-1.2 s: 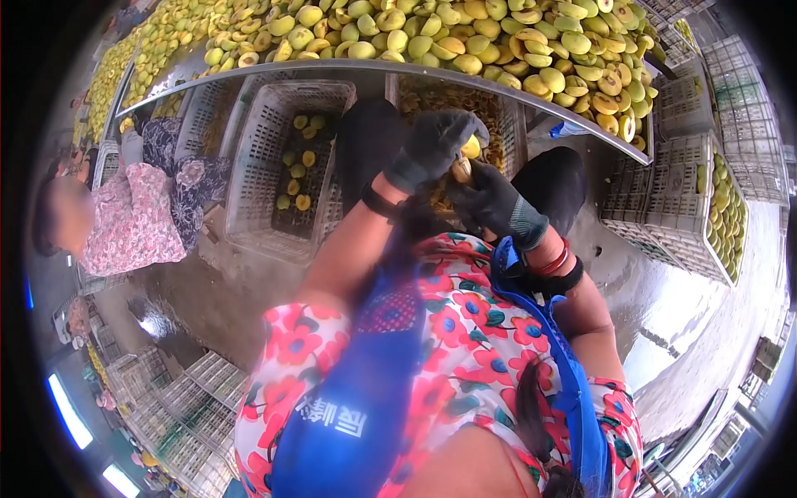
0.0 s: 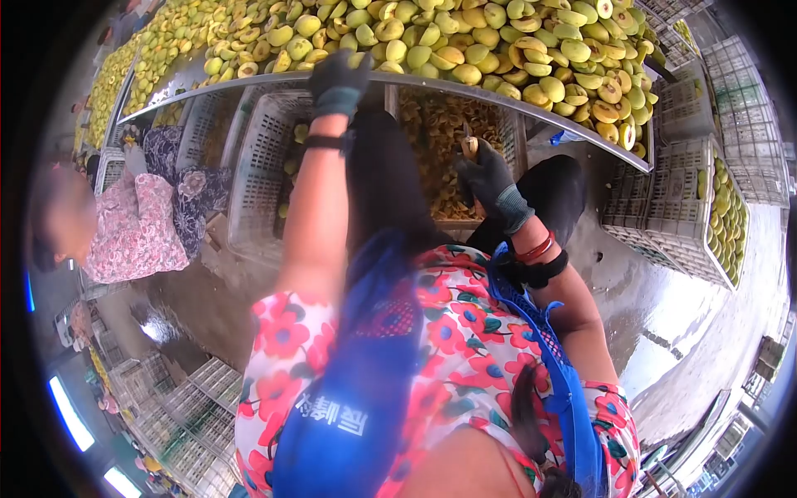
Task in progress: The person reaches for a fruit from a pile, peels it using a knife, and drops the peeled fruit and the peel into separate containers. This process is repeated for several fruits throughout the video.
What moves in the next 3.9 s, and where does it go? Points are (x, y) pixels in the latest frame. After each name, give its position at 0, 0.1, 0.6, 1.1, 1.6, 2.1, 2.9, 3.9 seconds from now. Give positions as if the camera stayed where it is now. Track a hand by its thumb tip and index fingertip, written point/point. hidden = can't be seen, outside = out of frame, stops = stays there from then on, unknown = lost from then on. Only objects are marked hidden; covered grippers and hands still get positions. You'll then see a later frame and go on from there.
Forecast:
small wooden-handled knife: (470, 147) (471, 148) (475, 151) (486, 148) (481, 158) (477, 187) (472, 163) (483, 148)
yellow-green peach half: hidden hidden hidden (440, 73) (473, 131) (484, 152) hidden hidden
left hand: (371, 55)/(349, 54) (403, 65)/(376, 60) (408, 68)/(388, 51) (439, 64)/(435, 64) (451, 115)/(472, 114) (476, 134)/(491, 132) (392, 58)/(374, 42) (451, 104)/(477, 103)
right hand: (458, 160)/(462, 156) (461, 160)/(464, 154) (462, 163)/(463, 157) (470, 159)/(474, 155) (467, 169)/(474, 159) (463, 204)/(460, 199) (459, 179)/(463, 179) (468, 158)/(474, 149)

